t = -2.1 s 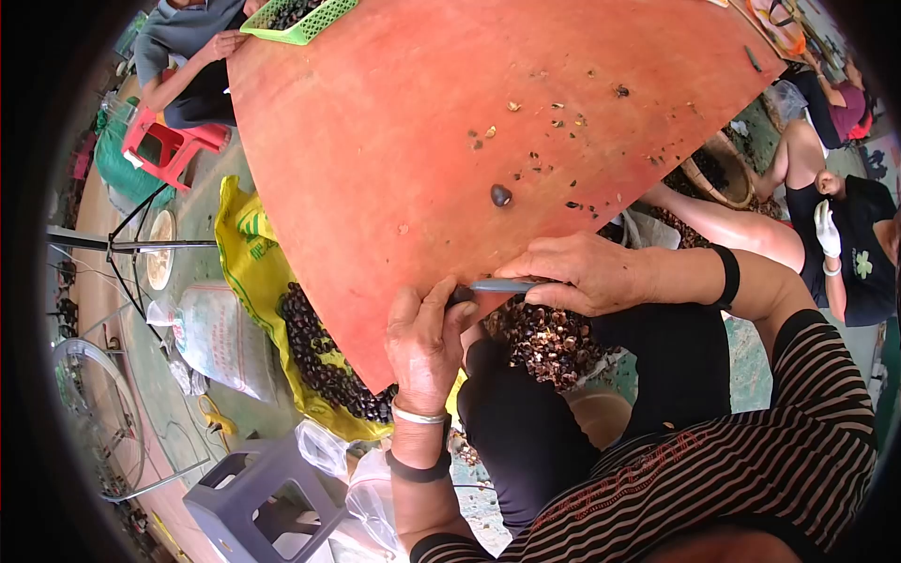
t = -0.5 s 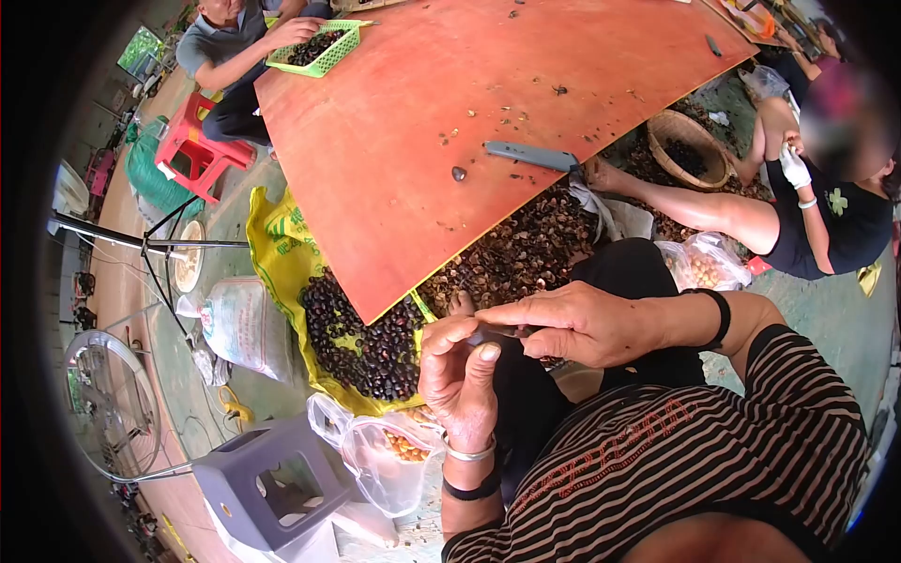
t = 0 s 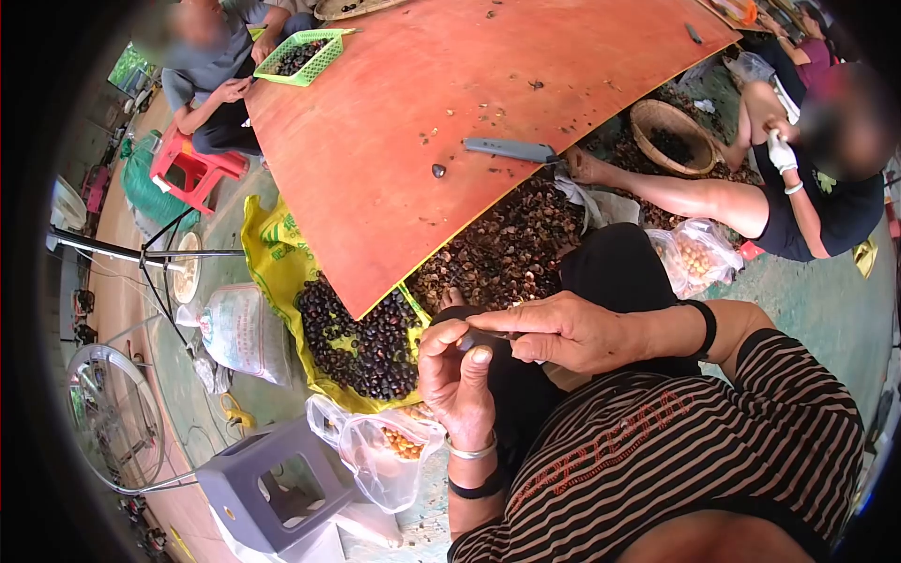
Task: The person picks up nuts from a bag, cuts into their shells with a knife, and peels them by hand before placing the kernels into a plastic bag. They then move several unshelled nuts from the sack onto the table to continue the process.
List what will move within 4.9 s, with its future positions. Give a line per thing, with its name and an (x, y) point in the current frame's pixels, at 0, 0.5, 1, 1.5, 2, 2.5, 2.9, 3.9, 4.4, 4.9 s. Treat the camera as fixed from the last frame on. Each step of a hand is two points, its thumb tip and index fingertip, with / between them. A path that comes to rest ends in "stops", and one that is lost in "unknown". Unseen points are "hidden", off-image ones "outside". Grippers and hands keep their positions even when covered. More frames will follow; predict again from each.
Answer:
dark nut with yellow kernel: (467, 341) (490, 360) (482, 349) (480, 347) (497, 341) (509, 342) (513, 333) (530, 340) (537, 333) (549, 336)
small metal peeling blade: (496, 335) (500, 341) (505, 347) (509, 340) (525, 344) (529, 338) (544, 331) hidden hidden (563, 338)
left hand: (485, 346)/(457, 325) (496, 376)/(482, 341) (486, 362)/(464, 334) (498, 355)/(475, 334) (486, 355)/(476, 329) (506, 355)/(490, 337) (483, 334)/(499, 317) (535, 344)/(524, 327) (531, 340)/(529, 323) (550, 344)/(543, 330)
right hand: (518, 353)/(475, 319) (512, 291)/(489, 271) (523, 366)/(481, 332) (525, 357)/(485, 330) (545, 360)/(506, 326) (543, 356)/(503, 325) (553, 338)/(528, 309) (550, 358)/(519, 321) (562, 345)/(527, 313) (572, 353)/(533, 320)

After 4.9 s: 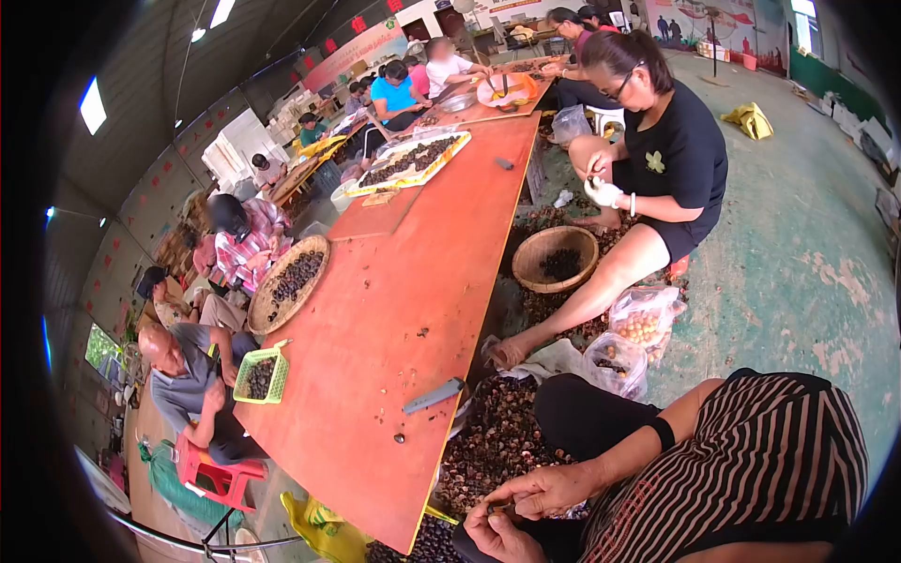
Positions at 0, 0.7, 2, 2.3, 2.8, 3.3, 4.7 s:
dark nut with yellow kernel: (494, 510) (511, 516) (496, 514) (498, 509) (497, 509) (497, 515) (500, 508)
small metal peeling blade: (508, 504) hidden (510, 513) (509, 501) (508, 481) (507, 463) hidden
left hand: (493, 514)/(492, 507) (516, 516)/(508, 508) (504, 516)/(485, 512) (500, 512)/(487, 509) (504, 506)/(488, 506) (497, 522)/(486, 508) (497, 508)/(489, 503)
right hand: (515, 510)/(485, 504) (514, 482)/(495, 476) (521, 520)/(485, 505) (519, 511)/(490, 503) (515, 508)/(488, 496) (515, 469)/(495, 460) (521, 511)/(490, 499)

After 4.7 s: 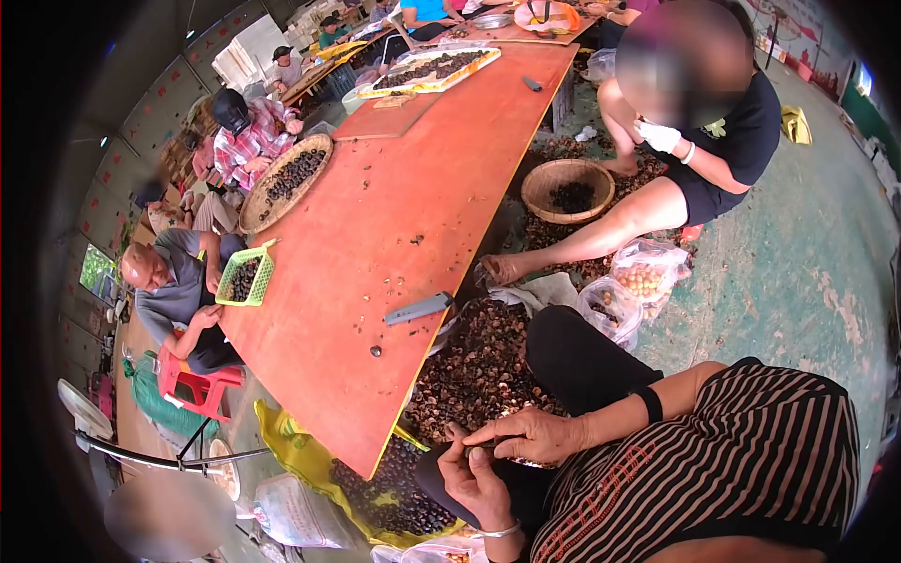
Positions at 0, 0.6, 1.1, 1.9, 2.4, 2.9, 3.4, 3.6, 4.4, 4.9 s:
small metal peeling blade: hidden (478, 444) (479, 459) (487, 456) (489, 456) (493, 460) (489, 452) stops
left hand: (470, 448)/(461, 441) (469, 461)/(446, 443) (470, 465)/(453, 455) (472, 460)/(453, 449) (478, 458)/(461, 452) stops
right hand: (494, 456)/(463, 438) (494, 448)/(456, 427) (492, 468)/(451, 449) (499, 466)/(463, 437) (498, 459)/(465, 446) (496, 456)/(467, 445) (495, 447)/(470, 429) (497, 474)/(466, 451) (490, 473)/(462, 453) (497, 464)/(469, 457)

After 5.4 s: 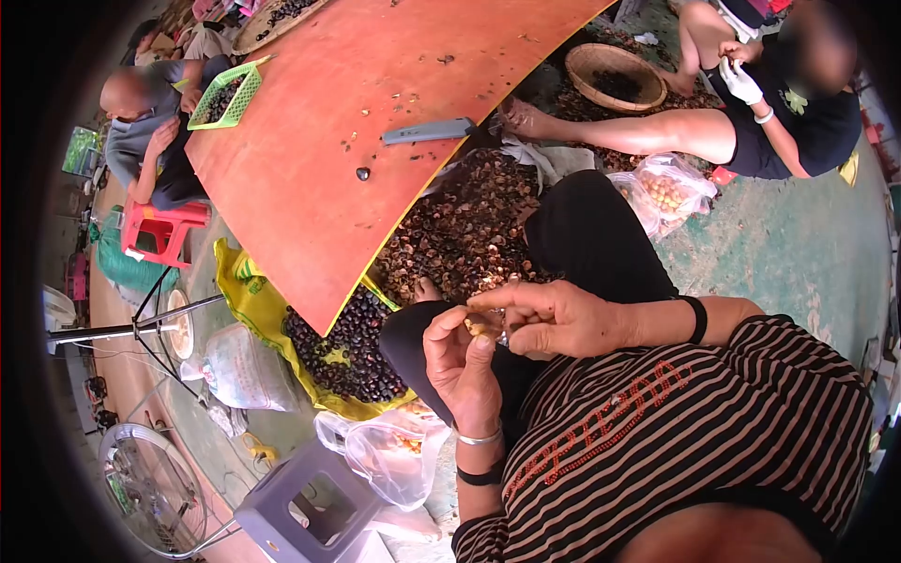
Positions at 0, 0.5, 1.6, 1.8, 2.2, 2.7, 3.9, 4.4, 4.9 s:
dark nut with yellow kernel: (476, 328) (472, 330) (477, 335) (473, 332) (475, 329) (467, 322) (455, 319) stops
small metal peeling blade: (503, 335) (493, 330) (498, 336) (495, 335) (491, 327) (490, 325) (483, 320) stops
left hand: (488, 335)/(459, 311) (480, 333)/(455, 318) (482, 330)/(457, 314) (485, 330)/(460, 318) (482, 330)/(463, 320) (475, 328)/(449, 311) (462, 326)/(441, 308) (456, 324)/(441, 309) (456, 322)/(442, 307)
right hand: (511, 345)/(470, 299) (506, 340)/(468, 316) (512, 346)/(467, 308) (510, 347)/(467, 311) (502, 327)/(466, 313) (500, 345)/(461, 302) (494, 333)/(454, 294) (494, 266)/(472, 250) (487, 327)/(453, 295)

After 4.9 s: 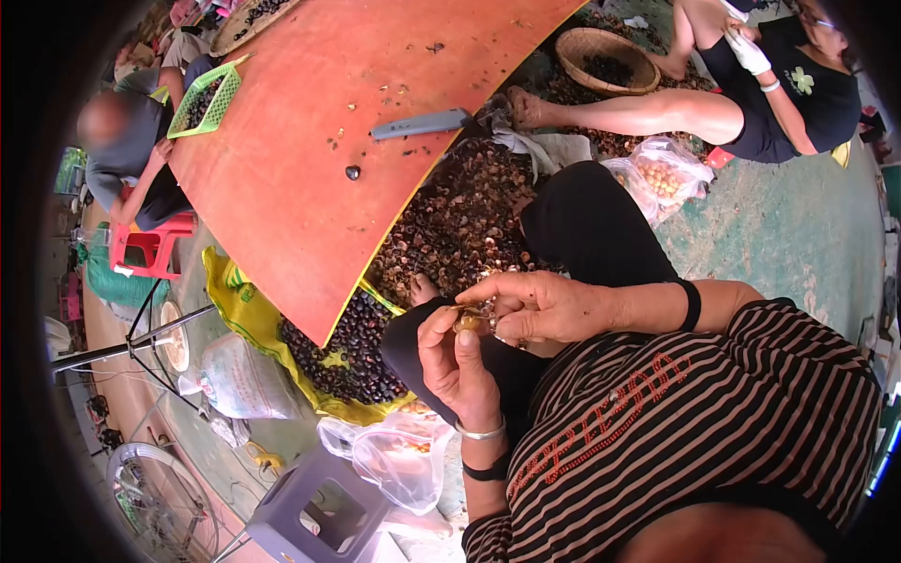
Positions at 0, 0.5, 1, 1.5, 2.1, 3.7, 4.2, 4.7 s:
dark nut with yellow kernel: (469, 322) (475, 326) (471, 330) (465, 329) (483, 332) hidden hidden (518, 318)
small metal peeling blade: (490, 322) (492, 274) (497, 331) (502, 331) (508, 331) hidden hidden (548, 322)
left hand: (466, 332)/(451, 315) (480, 329)/(450, 320) (486, 332)/(450, 317) (482, 330)/(447, 319) (506, 331)/(468, 323) unknown
right hand: (500, 334)/(460, 301) (503, 280)/(480, 271) (511, 342)/(462, 310) (508, 302)/(468, 274) (510, 345)/(472, 316) unknown

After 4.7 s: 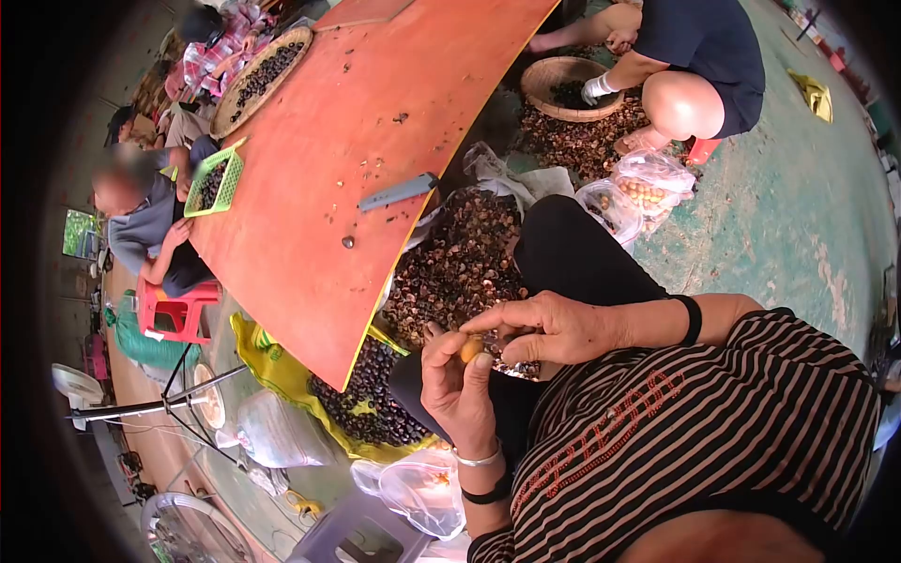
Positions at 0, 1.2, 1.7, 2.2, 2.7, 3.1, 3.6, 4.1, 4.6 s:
dark nut with yellow kernel: (472, 349) (470, 364) (485, 359) (457, 354) (448, 365) (448, 366) (447, 374) (454, 382) (446, 377)
small metal peeling blade: (496, 349) (491, 356) (486, 357) (481, 358) (477, 360) (469, 353) (469, 374) (465, 368) (460, 347)
left hand: (480, 354)/(453, 336) (480, 368)/(463, 356) (486, 363)/(477, 353) (470, 354)/(455, 347) (470, 360)/(444, 357) (470, 362)/(453, 358) (463, 377)/(440, 367) (470, 385)/(446, 378) (437, 384)/(425, 362)
right hand: (508, 359)/(463, 325) (499, 360)/(464, 349) (503, 340)/(478, 331) (494, 356)/(458, 344) (486, 359)/(450, 348) (479, 346)/(448, 339) (476, 383)/(442, 353) (474, 375)/(446, 368) (472, 353)/(439, 330)

